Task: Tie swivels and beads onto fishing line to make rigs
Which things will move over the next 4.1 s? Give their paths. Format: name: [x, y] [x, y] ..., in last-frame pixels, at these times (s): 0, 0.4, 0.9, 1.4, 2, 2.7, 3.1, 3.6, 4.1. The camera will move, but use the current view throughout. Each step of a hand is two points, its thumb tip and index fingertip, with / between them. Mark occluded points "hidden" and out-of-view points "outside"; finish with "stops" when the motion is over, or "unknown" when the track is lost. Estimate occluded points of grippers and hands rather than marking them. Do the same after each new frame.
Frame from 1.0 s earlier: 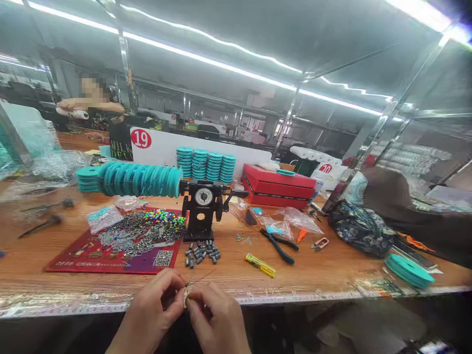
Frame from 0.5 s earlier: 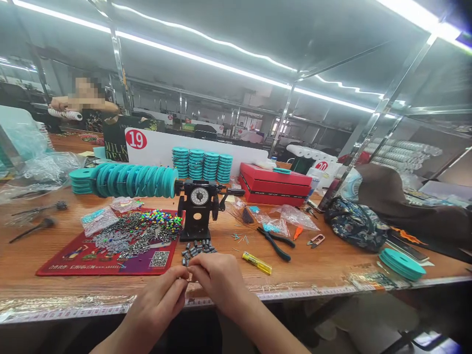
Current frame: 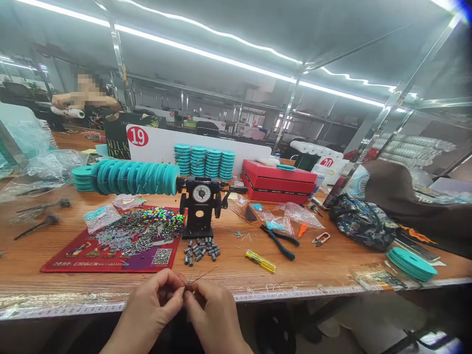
fishing line rig with swivel and beads: [186, 287] [187, 280] [193, 274] [186, 292] [195, 275] [189, 282] [195, 276] [191, 291] [187, 285]
left hand: [187, 288]/[182, 295] [181, 287]/[185, 294] [183, 285]/[187, 293] [182, 291]/[182, 296] [183, 286]/[192, 291] [180, 290]/[184, 295] [186, 283]/[194, 285] [185, 293]/[183, 295] [180, 291]/[183, 295]
right hand: [192, 300]/[185, 304] [193, 277]/[192, 283] [200, 265]/[198, 264] [195, 296]/[188, 297] [199, 266]/[198, 266] [198, 281]/[193, 284] [198, 264]/[197, 267] [197, 306]/[189, 291] [189, 286]/[187, 296]

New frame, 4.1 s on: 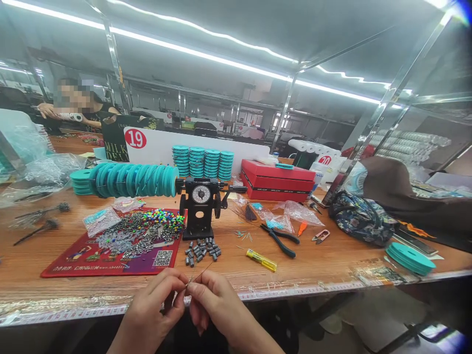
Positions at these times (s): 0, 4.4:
fishing line rig with swivel and beads: [188, 285] outside
left hand: [182, 291]/[185, 295] outside
right hand: [191, 286]/[188, 296] outside

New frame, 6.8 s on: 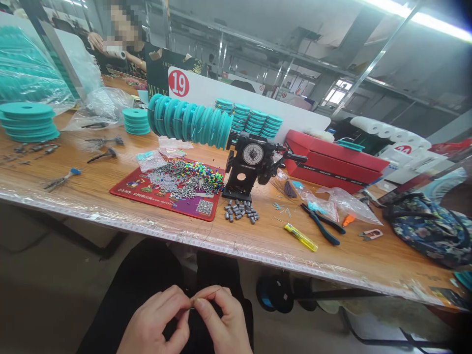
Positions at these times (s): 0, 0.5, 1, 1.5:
fishing line rig with swivel and beads: [192, 304] [191, 306] [190, 301] [191, 313]
left hand: [185, 311]/[189, 322] [187, 309]/[193, 317] [180, 305]/[187, 310] [182, 314]/[189, 322]
right hand: [198, 302]/[193, 308] [200, 298]/[192, 302] [211, 309]/[205, 310] [200, 319]/[194, 315]

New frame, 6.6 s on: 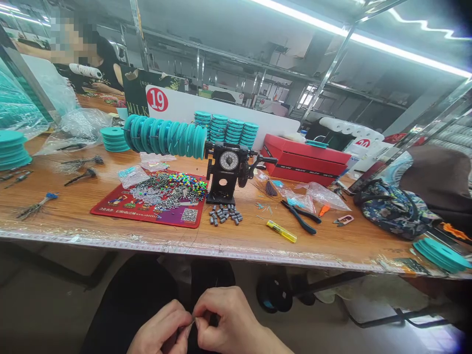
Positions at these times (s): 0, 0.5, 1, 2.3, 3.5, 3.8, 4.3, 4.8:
fishing line rig with swivel and beads: [193, 320] [218, 251] [210, 244] [216, 249] [213, 255] stops
right hand: [204, 321]/[194, 322] [223, 211]/[222, 213] [240, 201]/[230, 208] [209, 266]/[209, 270] [210, 272]/[205, 282] [207, 281]/[196, 287] [208, 280]/[200, 285] [213, 281]/[213, 275]

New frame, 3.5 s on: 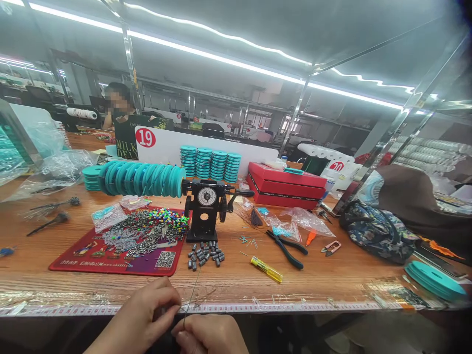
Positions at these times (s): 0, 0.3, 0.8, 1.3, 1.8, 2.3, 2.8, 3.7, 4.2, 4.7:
fishing line rig with swivel and beads: [185, 313] [189, 312] [191, 317] [188, 316] [177, 308] [174, 303] [170, 302] [176, 307] stops
left hand: [182, 306]/[176, 322] [184, 313]/[182, 327] [193, 314]/[184, 322] [191, 314]/[182, 325] [176, 313]/[176, 329] [164, 317]/[179, 310] [164, 311]/[173, 299] [175, 310]/[178, 312] [171, 315]/[181, 307] [173, 314]/[176, 308]
right hand: [179, 339]/[173, 353] [175, 352]/outside [178, 350]/outside [184, 350]/[184, 342] [188, 314]/[179, 322] [179, 304]/[179, 313] [175, 304]/[176, 308] [183, 310]/[182, 317] [181, 305]/[185, 314] [181, 305]/[183, 313]

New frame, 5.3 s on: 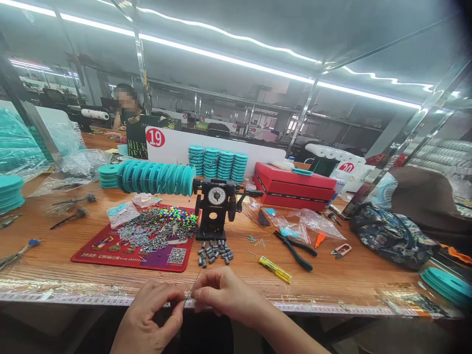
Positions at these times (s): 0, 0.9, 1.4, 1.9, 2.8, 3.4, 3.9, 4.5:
right hand: [197, 298]/[194, 304] [195, 297]/[191, 307] [195, 292]/[195, 295] [204, 296]/[203, 294] [219, 324]/[211, 297] [219, 330]/[216, 300] stops

